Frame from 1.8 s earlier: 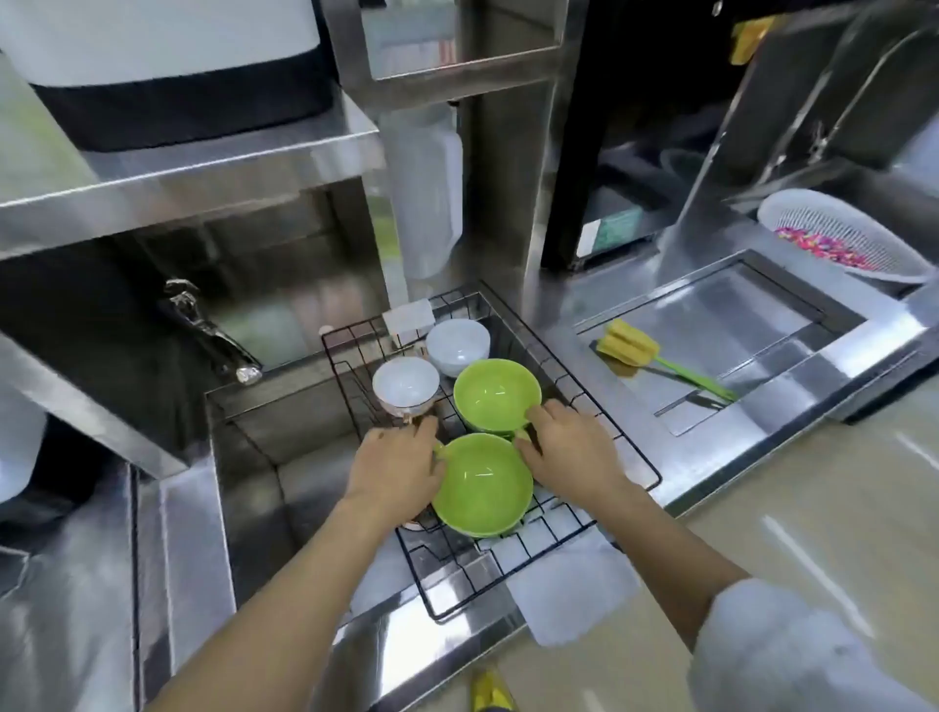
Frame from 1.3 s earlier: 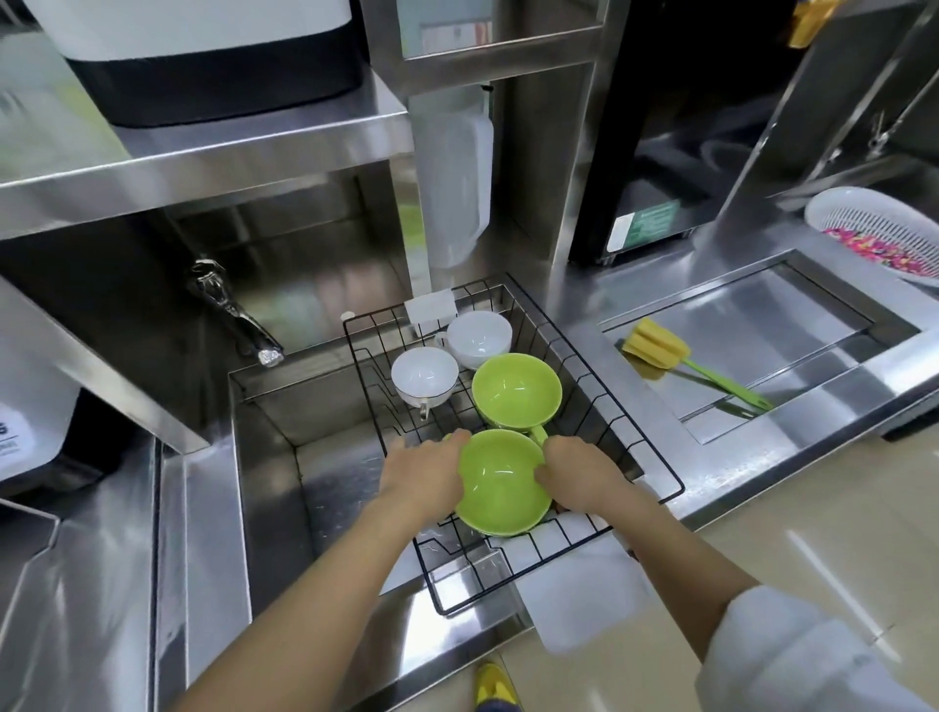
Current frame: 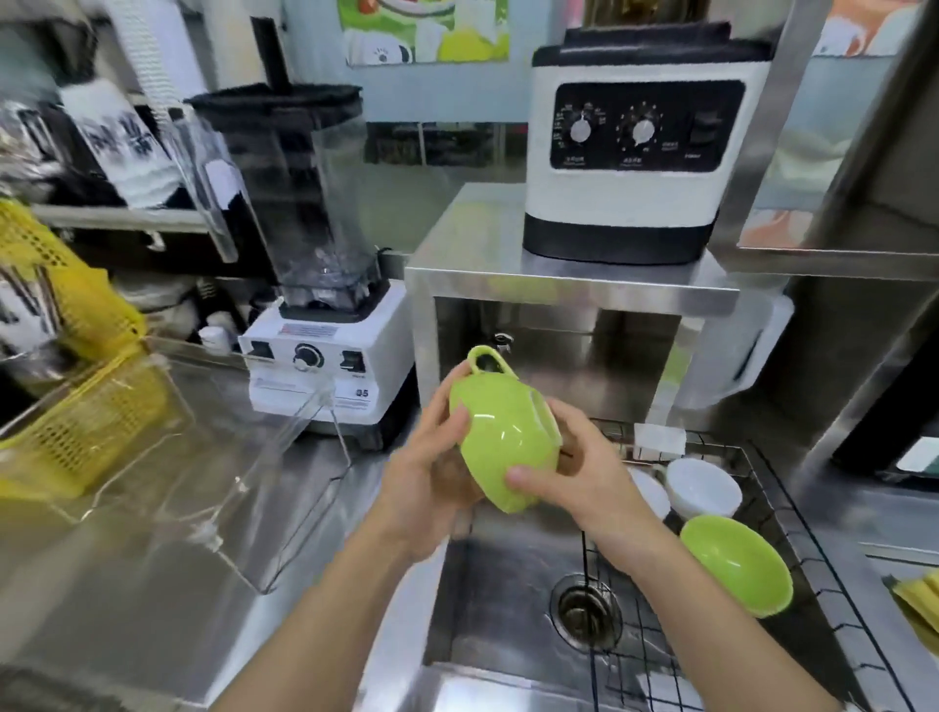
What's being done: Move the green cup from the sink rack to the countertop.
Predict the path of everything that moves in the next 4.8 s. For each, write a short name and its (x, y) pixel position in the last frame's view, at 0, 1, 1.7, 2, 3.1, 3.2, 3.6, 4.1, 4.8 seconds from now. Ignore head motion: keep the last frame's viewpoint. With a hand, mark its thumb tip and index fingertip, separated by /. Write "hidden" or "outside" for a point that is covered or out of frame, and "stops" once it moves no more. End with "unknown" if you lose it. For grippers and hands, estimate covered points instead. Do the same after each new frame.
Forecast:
green cup: (505, 437) (238, 392) (271, 410) (253, 396) hidden hidden hidden (265, 411) (265, 411)
green cup: (735, 565) (735, 565) (735, 565) (735, 565) (729, 565) (727, 567) (718, 556) (646, 454) (173, 388)
left hand: (486, 412)/(487, 367) (173, 397)/(184, 364) (215, 411)/(209, 402) (279, 387)/(274, 359) (702, 559)/(666, 550) (698, 560)/(671, 558) (665, 559)/(680, 539) (623, 467)/(612, 448) (210, 432)/(160, 368)
right hand: (496, 484)/(519, 403) (205, 427)/(242, 331) (253, 422)/(270, 347) (284, 405)/(306, 329) (754, 587)/(786, 604) (746, 588)/(777, 610) (766, 537)/(742, 577) (696, 442)/(660, 444) (244, 426)/(257, 369)

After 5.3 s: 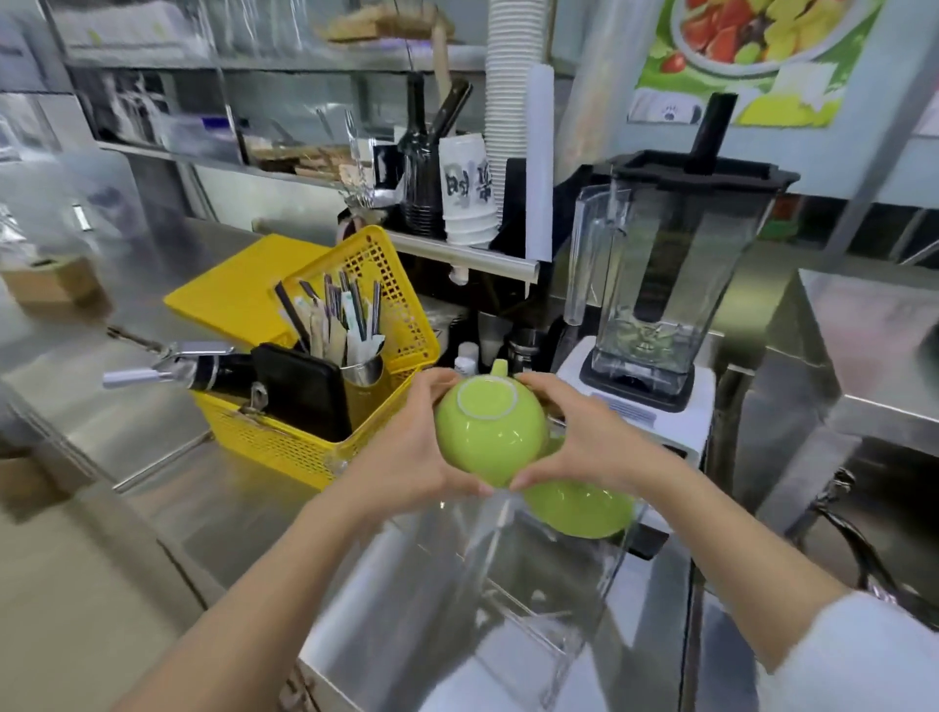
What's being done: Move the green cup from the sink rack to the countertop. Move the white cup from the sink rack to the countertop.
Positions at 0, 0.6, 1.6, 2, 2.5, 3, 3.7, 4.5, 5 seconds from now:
green cup: (491, 429) (458, 435) (462, 422) stops
white cup with black logo: outside outside outside outside outside outside outside (479, 451) (408, 472)
left hand: (497, 493)/(459, 373) (470, 478)/(440, 395) outside outside outside outside outside (507, 475)/(470, 404) (437, 488)/(399, 435)
right hand: (504, 488)/(507, 372) (475, 470)/(465, 406) (919, 647)/(888, 553) outside outside outside outside (491, 482)/(507, 414) (418, 498)/(401, 446)

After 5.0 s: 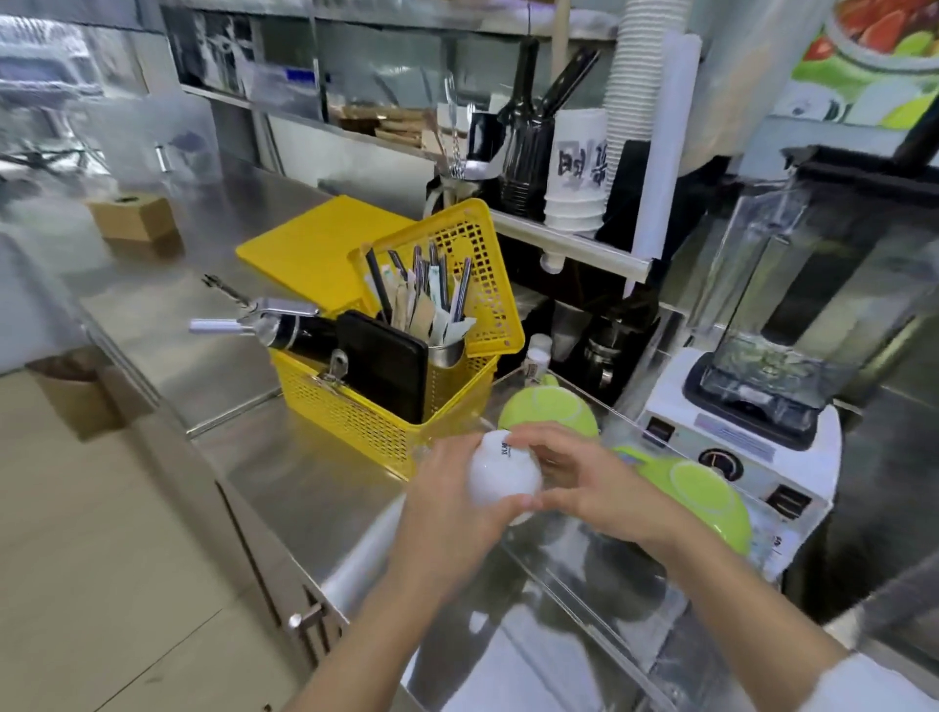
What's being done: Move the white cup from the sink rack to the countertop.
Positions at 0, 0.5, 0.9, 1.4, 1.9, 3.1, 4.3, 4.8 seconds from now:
plain white cup: outside outside outside outside outside outside outside (695, 564)
left hand: (537, 496)/(496, 431) (546, 495)/(488, 455) (577, 483)/(505, 430) outside outside outside outside (791, 669)/(715, 523)
right hand: (513, 502)/(500, 443) (527, 494)/(496, 434) (578, 503)/(548, 421) outside outside outside outside (737, 580)/(734, 614)

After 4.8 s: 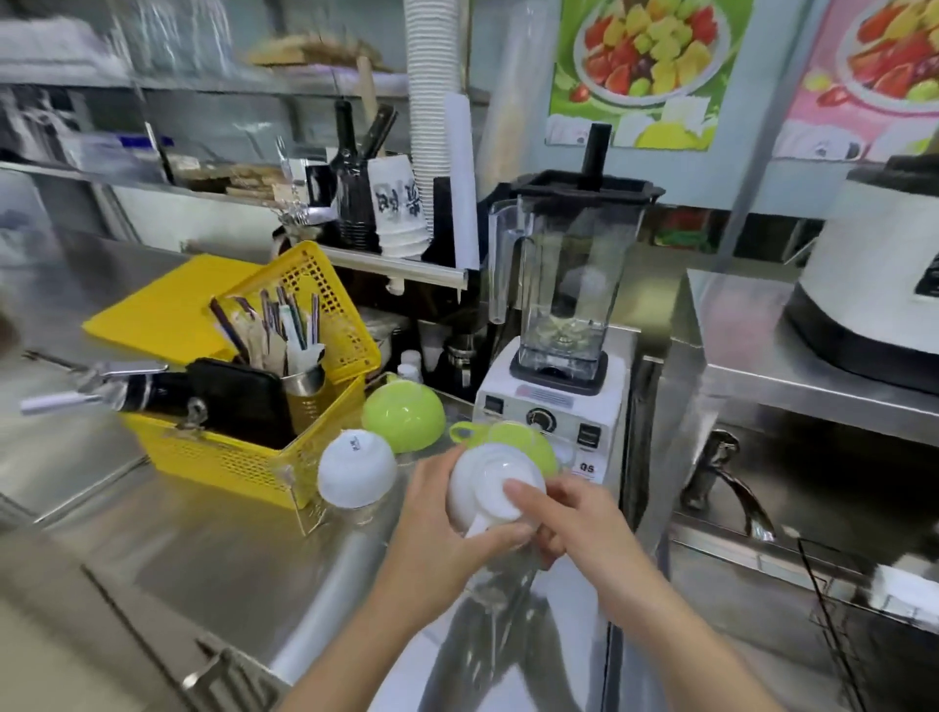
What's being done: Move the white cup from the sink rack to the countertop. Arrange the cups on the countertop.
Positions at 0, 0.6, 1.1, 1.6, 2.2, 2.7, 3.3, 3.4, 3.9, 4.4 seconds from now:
plain white cup: (496, 490) (429, 492) (430, 490) (436, 503) (434, 504) (440, 509) stops
left hand: (534, 532)/(485, 450) (462, 495)/(423, 469) (459, 491)/(421, 478) (446, 472)/(437, 482) (413, 459)/(416, 481) (426, 480)/(417, 468) (433, 463)/(421, 438) (441, 454)/(432, 427) (460, 445)/(455, 425) (448, 441)/(450, 411)
right hand: (504, 486)/(520, 516) (442, 464)/(469, 488) (444, 460)/(469, 493) (459, 483)/(469, 487) (407, 548)/(452, 479) (471, 543)/(455, 484) (509, 514)/(527, 478) (526, 518)/(537, 488) (589, 530)/(589, 507) (536, 524)/(526, 511)

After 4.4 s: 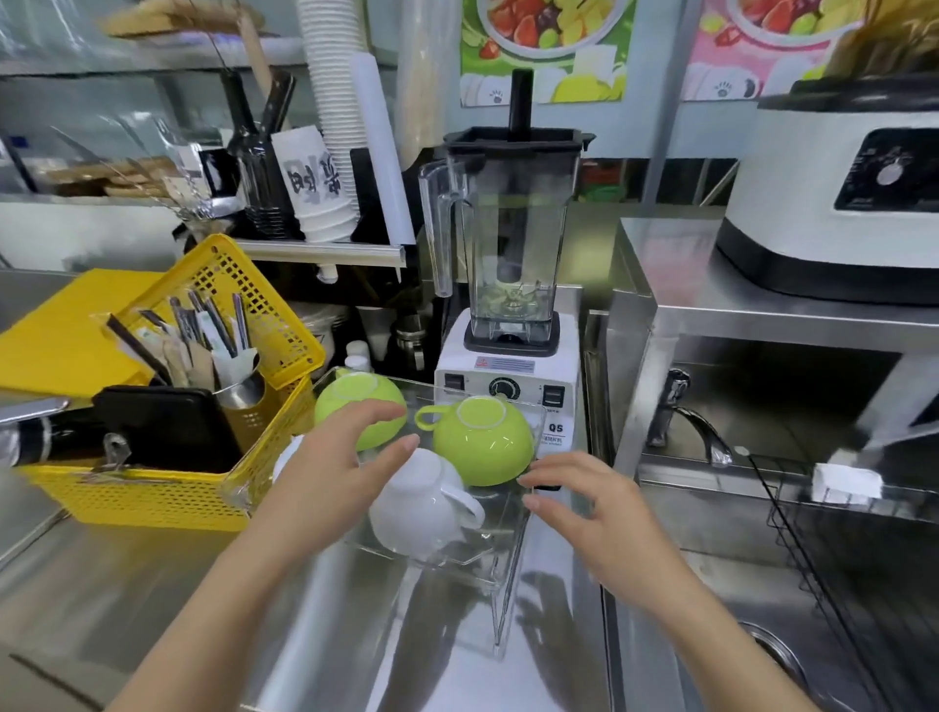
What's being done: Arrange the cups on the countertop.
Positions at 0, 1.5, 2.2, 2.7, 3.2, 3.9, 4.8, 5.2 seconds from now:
green cup: (483, 439) (468, 433) (472, 418) (484, 392) (477, 399) (443, 396) (434, 419) (429, 419)
left hand: (414, 427)/(411, 395) (446, 428)/(443, 405) (461, 395)/(449, 411) (448, 387)/(455, 381) (456, 433)/(499, 373) (468, 457)/(464, 384) (449, 437)/(469, 384) (448, 437)/(467, 383)
right hand: (520, 494)/(508, 483) (467, 458)/(492, 406) (464, 451)/(503, 389) (504, 432)/(513, 375) (493, 439)/(495, 378) (472, 407)/(482, 414) (498, 431)/(517, 425) (500, 428)/(517, 424)

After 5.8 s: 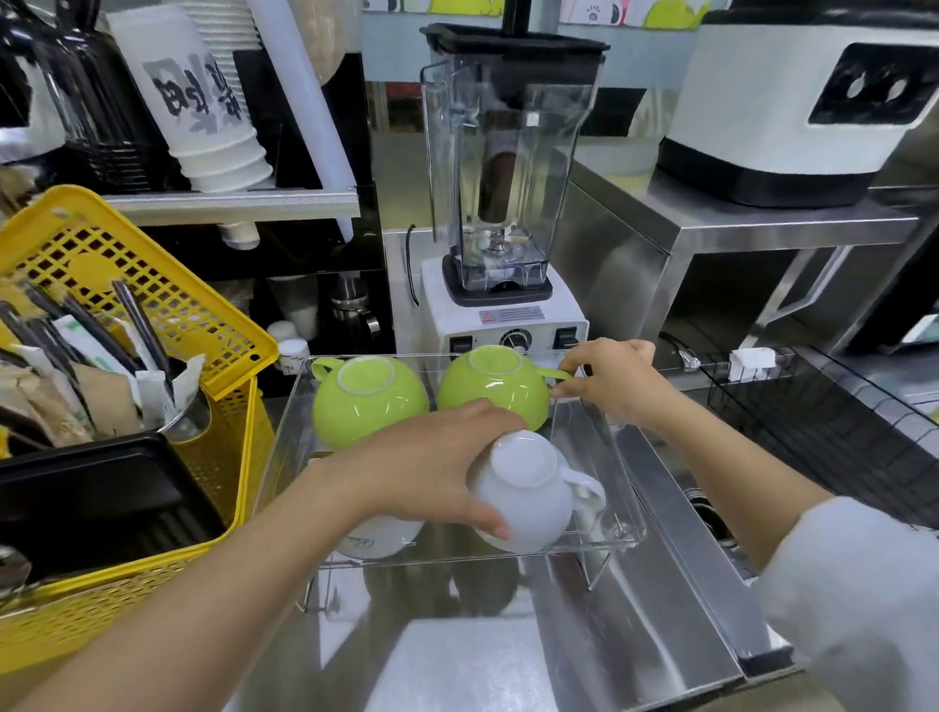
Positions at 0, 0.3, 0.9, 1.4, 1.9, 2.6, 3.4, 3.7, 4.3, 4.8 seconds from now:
green cup: (370, 402) (370, 402) (370, 402) (375, 402) (375, 397) (394, 385) (357, 395) (360, 405) (347, 404) (345, 405)
white cup with black logo: (376, 526) (376, 526) (376, 526) (376, 526) (376, 526) (376, 526) (376, 526) (376, 526) (376, 526) (377, 496)
plain white cup: (522, 490) (543, 488) (553, 485) (544, 491) stops
left hand: (513, 534)/(535, 436) (547, 527)/(545, 431) (563, 526)/(536, 431) (420, 368)/(323, 345) (421, 395)/(331, 358) (406, 433)/(381, 346) (367, 438)/(368, 332) (335, 444)/(363, 341) (326, 396)/(320, 360) (448, 525)/(333, 479)
right hand: (543, 379)/(552, 371) (546, 385)/(555, 381) (540, 397)/(554, 390) (485, 358)/(488, 342) (438, 401)/(425, 347) (408, 428)/(364, 275) (333, 435)/(376, 359) (368, 427)/(403, 389) (393, 442)/(351, 405) (423, 513)/(357, 456)

